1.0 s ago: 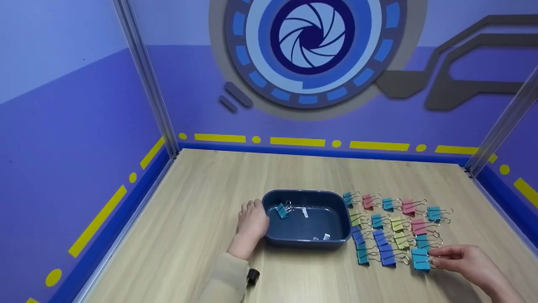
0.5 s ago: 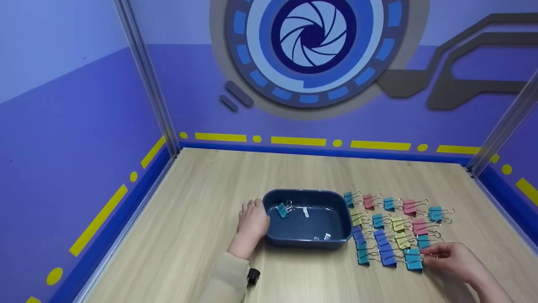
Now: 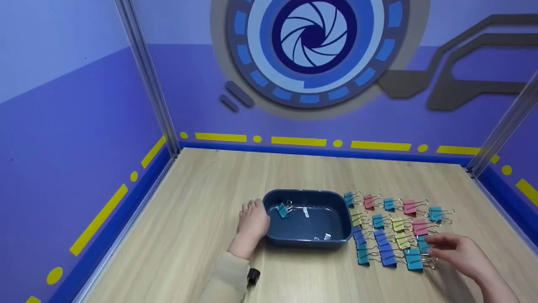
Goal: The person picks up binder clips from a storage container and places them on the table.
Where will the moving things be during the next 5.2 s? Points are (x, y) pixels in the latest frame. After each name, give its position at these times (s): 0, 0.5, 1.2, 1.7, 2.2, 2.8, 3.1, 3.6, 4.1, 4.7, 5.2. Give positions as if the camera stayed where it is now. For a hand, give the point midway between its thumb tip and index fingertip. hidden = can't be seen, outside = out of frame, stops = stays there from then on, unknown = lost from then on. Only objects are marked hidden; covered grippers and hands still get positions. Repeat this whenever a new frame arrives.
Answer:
small teal binder clip: (283, 210) (283, 210) (283, 210) (283, 210) (282, 214) (280, 214) (280, 214) (284, 211) (302, 211) (350, 218) (412, 232)
right hand: (425, 246) (391, 219) (317, 204) (296, 206) (292, 210) (288, 214) (288, 214) (293, 211) (311, 211) (360, 218) (420, 233)

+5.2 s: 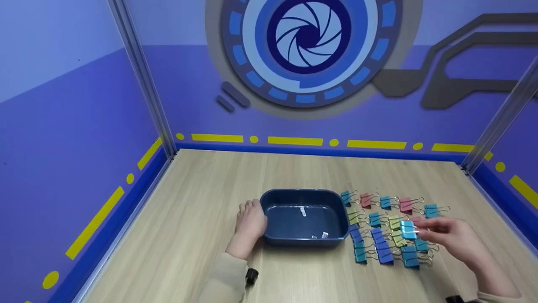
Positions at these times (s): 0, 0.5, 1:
small teal binder clip: (408, 229) (442, 256) hidden
right hand: (416, 229) (450, 256) unknown

